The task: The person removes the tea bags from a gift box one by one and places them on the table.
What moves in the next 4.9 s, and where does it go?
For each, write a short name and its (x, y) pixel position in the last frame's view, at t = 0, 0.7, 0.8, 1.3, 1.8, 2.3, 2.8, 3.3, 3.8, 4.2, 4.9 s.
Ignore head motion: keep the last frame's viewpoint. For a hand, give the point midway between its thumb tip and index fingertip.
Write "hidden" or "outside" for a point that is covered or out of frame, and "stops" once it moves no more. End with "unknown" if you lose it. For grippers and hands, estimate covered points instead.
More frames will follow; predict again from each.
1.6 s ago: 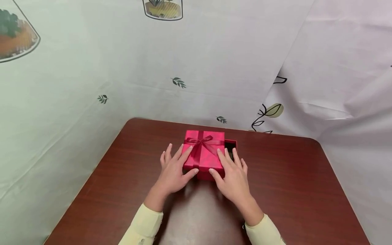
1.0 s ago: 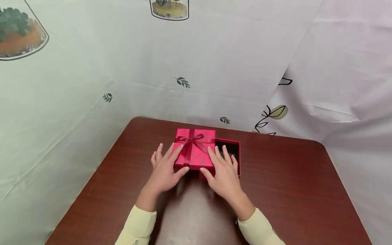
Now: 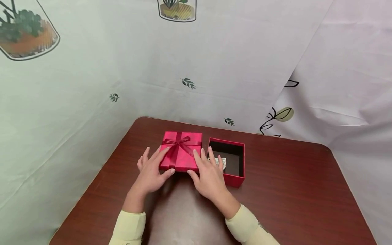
red gift box lid with bow: (181, 151) (176, 153) (176, 154) (176, 155) (175, 157) stops
left hand: (168, 161) (163, 163) (162, 163) (162, 165) (161, 166) (160, 166) (159, 168) (159, 169) (160, 169) (159, 170) (163, 166)
right hand: (188, 163) (182, 165) (182, 166) (181, 167) (180, 169) (177, 169) stops

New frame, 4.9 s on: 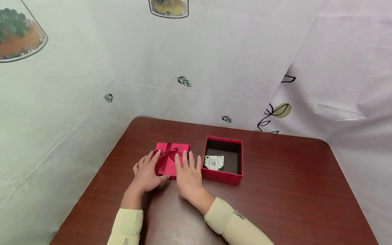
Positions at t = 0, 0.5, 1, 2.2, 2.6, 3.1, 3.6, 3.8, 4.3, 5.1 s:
left hand: (160, 166) (167, 163) (175, 162) (199, 160) (205, 160) (208, 162) stops
right hand: (173, 171) (176, 164) (187, 154) (215, 151) (216, 154) (215, 157) stops

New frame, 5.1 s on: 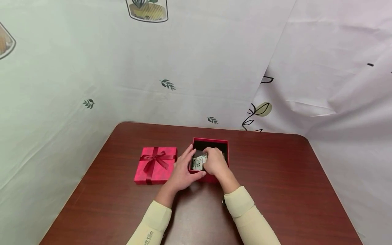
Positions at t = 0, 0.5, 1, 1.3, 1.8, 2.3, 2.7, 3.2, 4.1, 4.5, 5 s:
white and black tea bag: (200, 163) (199, 163) (200, 163) (200, 161) (204, 159) (207, 158) (211, 157) (216, 156) (224, 156) (229, 157) (234, 157)
right hand: (200, 160) (200, 161) (201, 160) (201, 158) (205, 155) (210, 154) (214, 154) (220, 156) (228, 157) (235, 158) (240, 159)

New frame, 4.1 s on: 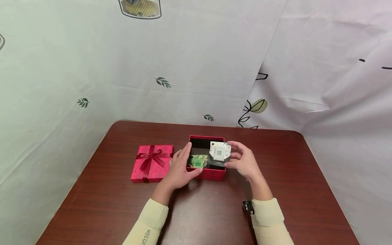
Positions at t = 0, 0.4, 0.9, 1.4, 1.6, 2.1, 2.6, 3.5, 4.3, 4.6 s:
white and black tea bag: (219, 153) (225, 154) (229, 154) (236, 154) (237, 155) (236, 157) stops
right hand: (224, 155) (231, 155) (236, 155) (243, 156) (245, 157) (243, 158) (241, 159) (243, 158) (246, 157) (244, 153)

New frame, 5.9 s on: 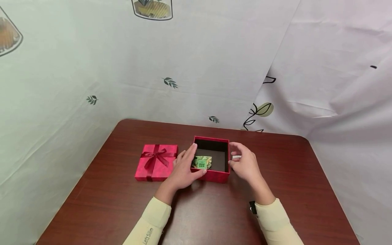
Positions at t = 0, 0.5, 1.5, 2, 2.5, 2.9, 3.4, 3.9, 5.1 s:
right hand: (228, 154) (221, 156) (209, 160) (205, 162) (203, 162) stops

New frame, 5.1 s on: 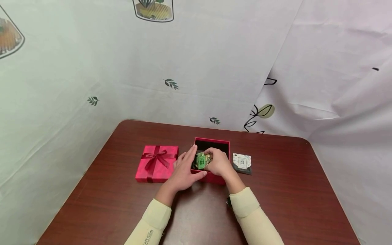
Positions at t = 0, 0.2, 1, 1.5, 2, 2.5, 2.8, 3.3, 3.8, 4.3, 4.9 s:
green and black tea bag: (203, 161) (205, 161) (212, 157) (221, 157) (226, 158) (231, 159) (235, 159) (240, 159) (245, 161) (251, 163) (256, 164)
right hand: (201, 162) (203, 160) (213, 157) (222, 157) (229, 158) (234, 159) (238, 160) (243, 160) (249, 161) (256, 164) (260, 165)

